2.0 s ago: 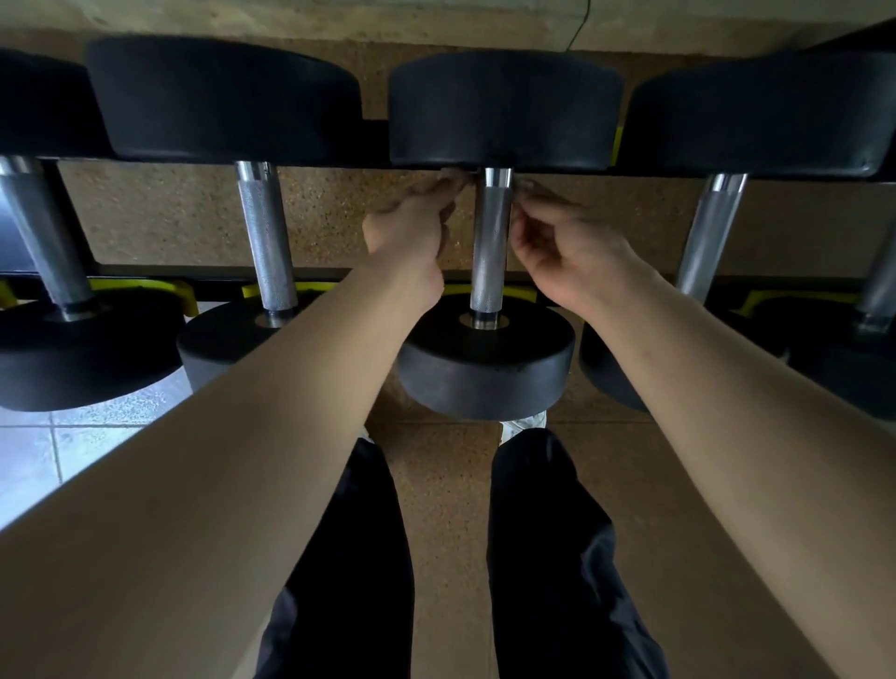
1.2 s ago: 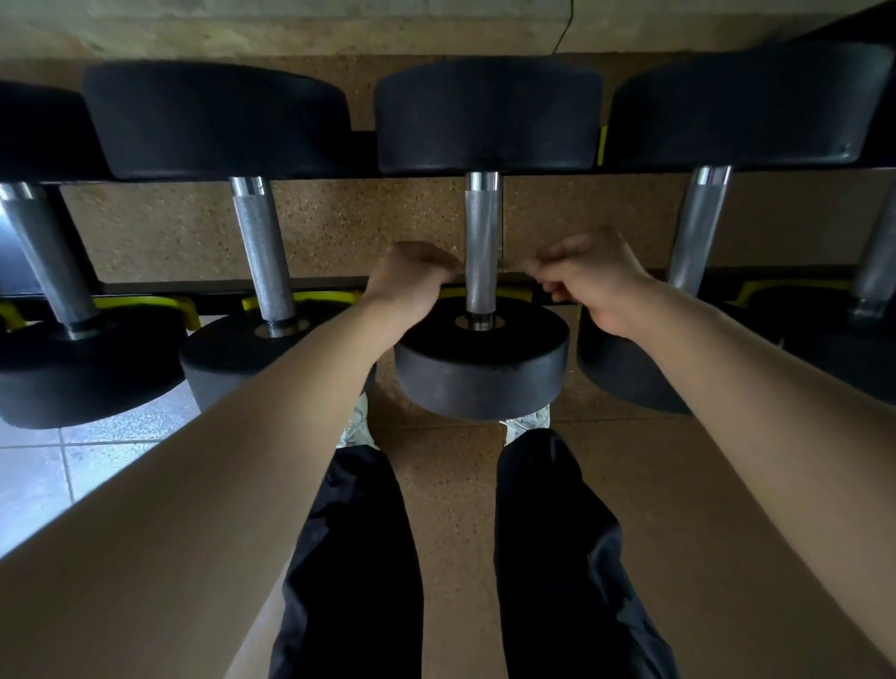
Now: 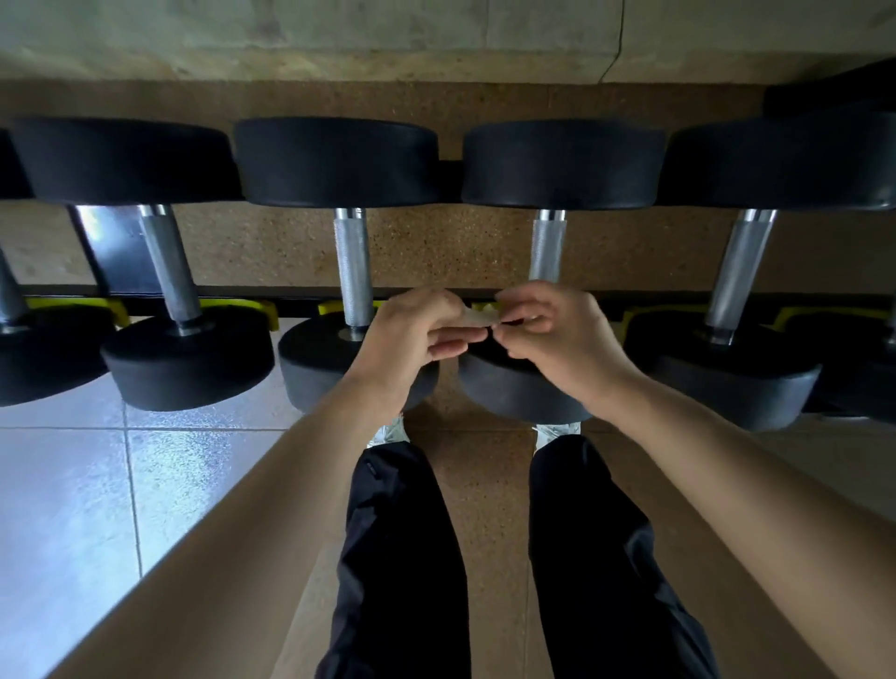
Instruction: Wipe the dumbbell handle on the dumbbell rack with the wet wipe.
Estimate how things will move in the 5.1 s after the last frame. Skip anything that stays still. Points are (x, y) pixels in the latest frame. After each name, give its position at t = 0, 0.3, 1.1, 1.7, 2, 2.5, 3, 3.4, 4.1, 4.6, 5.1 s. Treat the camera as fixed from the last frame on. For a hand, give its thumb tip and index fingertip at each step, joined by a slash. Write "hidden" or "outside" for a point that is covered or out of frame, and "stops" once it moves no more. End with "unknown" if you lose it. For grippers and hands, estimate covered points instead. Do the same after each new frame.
small crumpled wet wipe: (477, 318) (368, 314) (320, 219) (337, 240) (357, 297) (377, 222) (367, 302) (365, 285) (341, 211) (358, 211) (365, 239)
left hand: (449, 317)/(473, 318) (347, 320)/(350, 325) (314, 224)/(315, 231) (338, 240)/(335, 244) (351, 295)/(351, 299) (330, 286)/(336, 273) (331, 293)/(339, 282) (354, 295)/(350, 292) (319, 216)/(319, 216) (334, 221)/(335, 216) (332, 249)/(336, 251)
right hand: (496, 336)/(493, 305) (375, 325)/(369, 305) (364, 270)/(368, 256) (377, 312)/(378, 284) (363, 318)/(370, 271) (377, 224)/(375, 221) (375, 307)/(364, 297) (356, 316)/(364, 286) (345, 220)/(351, 223) (379, 221)/(376, 216) (404, 243)/(413, 246)

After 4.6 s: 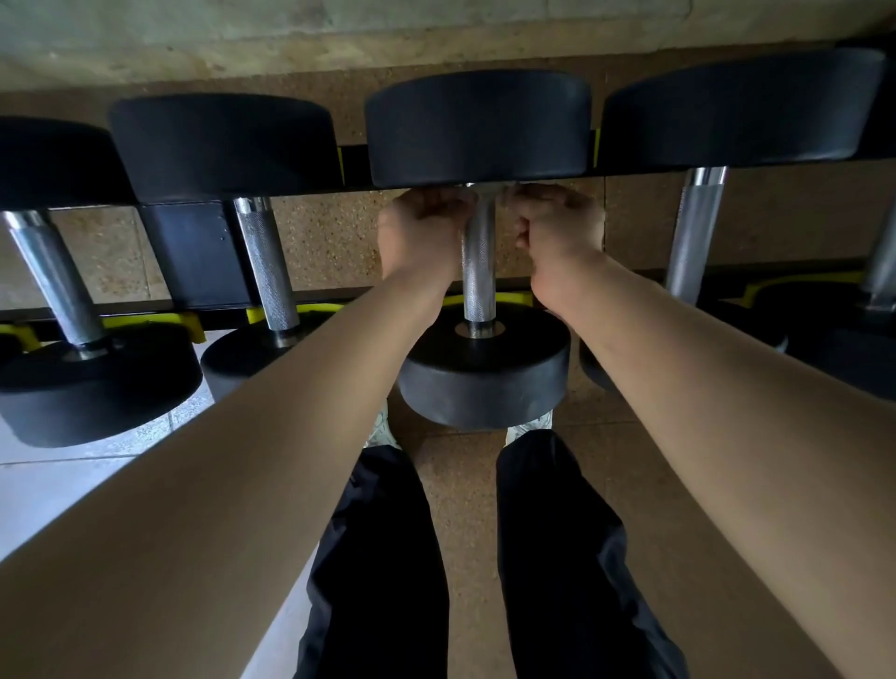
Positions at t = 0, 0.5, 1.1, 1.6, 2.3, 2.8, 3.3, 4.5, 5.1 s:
small crumpled wet wipe: (490, 190) (487, 224) (468, 230) (462, 227) (466, 196) (473, 204) (483, 274) (471, 327) (524, 231)
left hand: (462, 204)/(471, 196) (452, 238)/(458, 240) (452, 239)/(444, 241) (451, 253)/(465, 227) (445, 200)/(450, 201) (443, 217)/(449, 209) (452, 283)/(457, 283) (440, 314)/(419, 319) (446, 238)/(464, 237)
right hand: (507, 202)/(511, 195) (532, 225)/(536, 229) (481, 252)/(492, 207) (479, 245)/(482, 243) (484, 198)/(492, 201) (495, 214)/(500, 204) (509, 275)/(513, 270) (494, 323)/(499, 327) (539, 229)/(549, 221)

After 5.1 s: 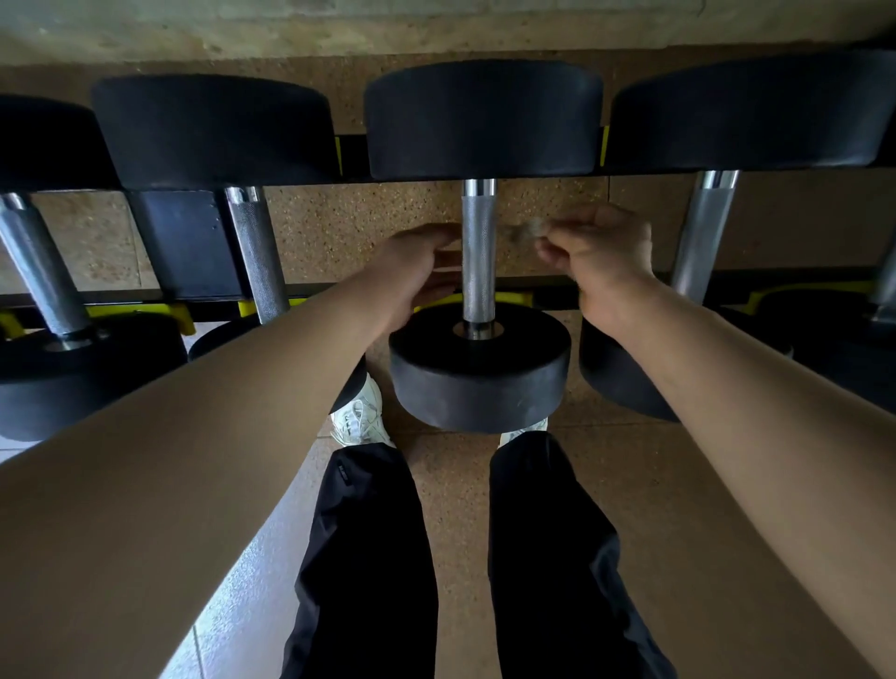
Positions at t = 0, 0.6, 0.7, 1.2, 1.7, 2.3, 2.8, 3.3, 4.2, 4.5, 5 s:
small crumpled wet wipe: (526, 230) (455, 203) (461, 190) (463, 193) (457, 217) (500, 273) (462, 323) (472, 327) (314, 341) (237, 344) (228, 241)
left hand: (445, 235)/(464, 234) (440, 193)/(434, 195) (447, 188)/(439, 187) (454, 203)/(450, 198) (437, 219)/(451, 230) (444, 278)/(453, 288) (449, 322)/(454, 331) (461, 320)/(468, 328) (284, 359)/(304, 355) (238, 374)/(240, 373) (224, 231)/(211, 229)
right hand: (541, 228)/(552, 221) (494, 227)/(491, 215) (500, 202)/(500, 192) (496, 200)/(497, 188) (498, 216)/(496, 206) (508, 282)/(504, 278) (506, 322)/(501, 323) (504, 326)/(498, 328) (341, 335)/(329, 326) (253, 329)/(241, 324) (272, 310)/(276, 292)

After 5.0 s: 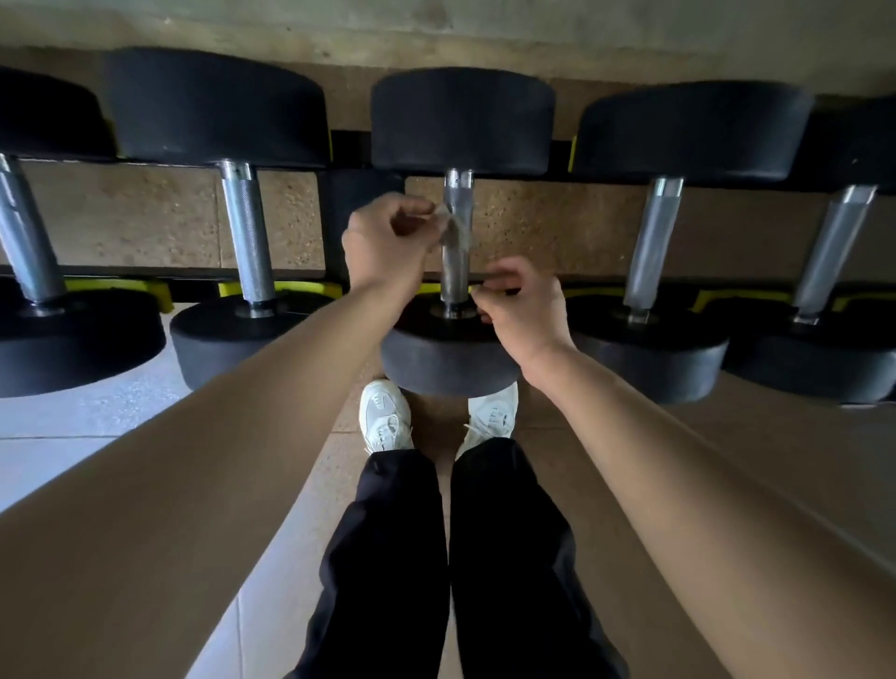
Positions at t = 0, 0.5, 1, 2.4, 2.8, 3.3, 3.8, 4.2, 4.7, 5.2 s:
small crumpled wet wipe: (447, 223) (450, 261) (481, 213) (460, 239) (442, 193) (462, 278) (471, 233) (461, 189) (462, 202) (464, 183)
left hand: (445, 214)/(435, 210) (439, 281)/(443, 276) (458, 210)/(443, 211) (462, 262)/(461, 236) (447, 197)/(439, 204) (452, 293)/(448, 296) (451, 235)/(449, 244) (438, 195)/(437, 194) stops
right hand: (471, 289)/(480, 272) (461, 281)/(467, 243) (501, 213)/(488, 204) (456, 243)/(455, 238) (460, 269)/(469, 252) (467, 295)/(465, 255) (474, 255)/(477, 245) (482, 194)/(485, 184) (438, 215)/(455, 199) (483, 188)/(476, 200)

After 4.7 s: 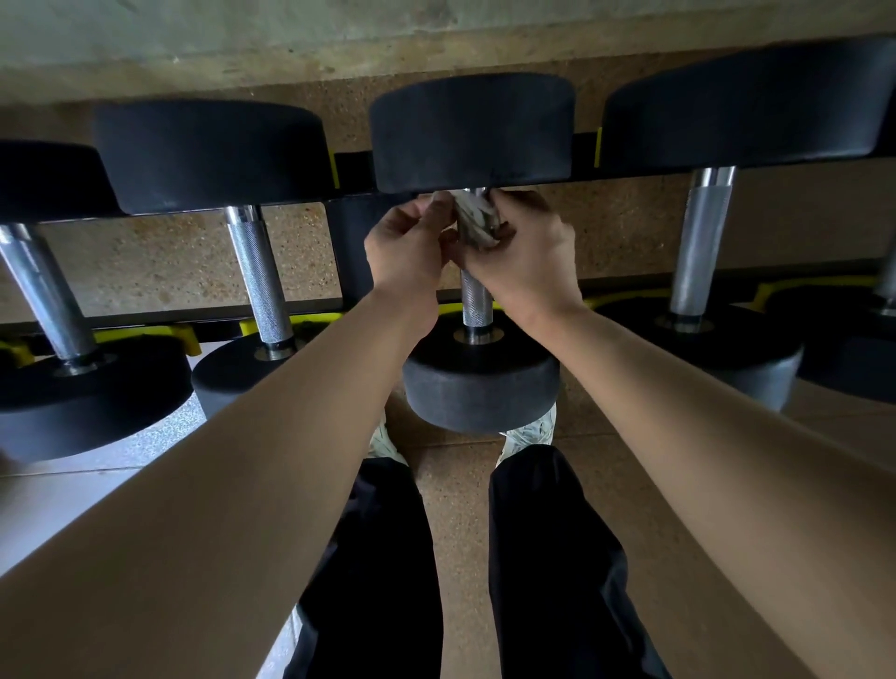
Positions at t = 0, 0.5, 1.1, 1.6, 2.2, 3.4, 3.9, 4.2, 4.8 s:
small crumpled wet wipe: (476, 217) (477, 196) (473, 209) (471, 276) (499, 329) (540, 218) (456, 198) (500, 194) (507, 234)
left hand: (445, 205)/(448, 211) (447, 208)/(453, 206) (443, 224)/(447, 221) (438, 276)/(436, 283) (476, 336)/(448, 331) (446, 238)/(469, 239) (442, 207)/(444, 208) (448, 208)/(450, 202) (450, 226)/(460, 234)
right hand: (451, 235)/(468, 215) (499, 198)/(492, 213) (496, 220)/(499, 210) (495, 281)/(499, 284) (525, 322)/(538, 313) (546, 216)/(554, 222) (486, 195)/(486, 189) (505, 198)/(506, 194) (514, 245)/(508, 244)

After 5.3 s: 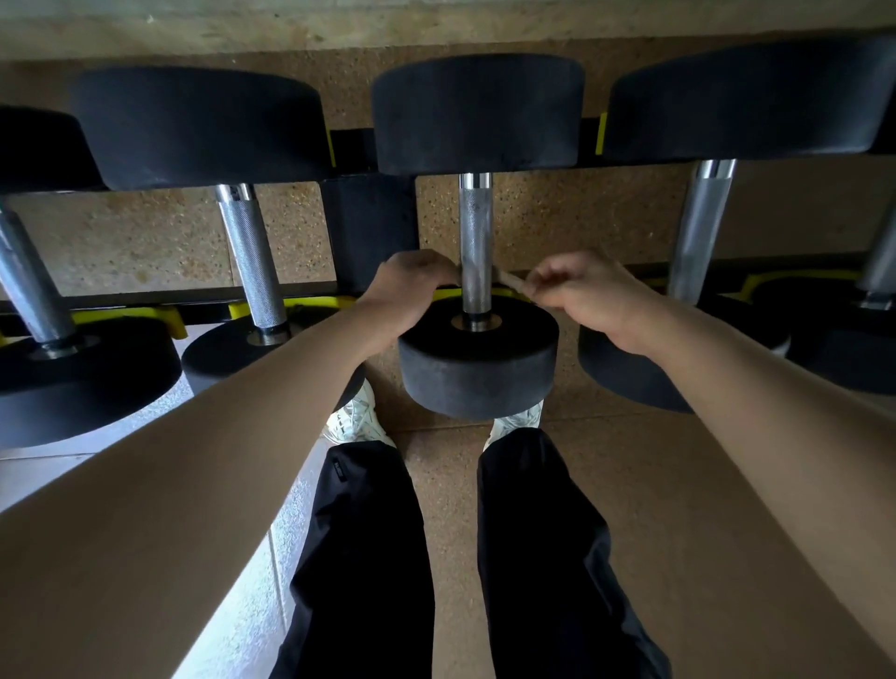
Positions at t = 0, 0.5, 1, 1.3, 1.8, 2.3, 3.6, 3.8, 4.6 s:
small crumpled wet wipe: (511, 281) (512, 314) (460, 324) (418, 350) (203, 319) (218, 285) (237, 261) (226, 214) (261, 232)
left hand: (458, 270)/(470, 283) (462, 300)/(463, 317) (457, 343)/(456, 358) (394, 370)/(383, 391) (181, 334)/(151, 333) (194, 298)/(202, 267) (245, 256)/(236, 277) (242, 210)/(223, 218) (246, 252)/(225, 231)
right hand: (526, 292)/(521, 294) (527, 311)/(535, 320) (507, 322)/(500, 321) (438, 368)/(420, 322) (219, 351)/(222, 294) (223, 293)/(219, 272) (252, 300)/(248, 243) (268, 242)/(243, 211) (265, 229)/(266, 209)

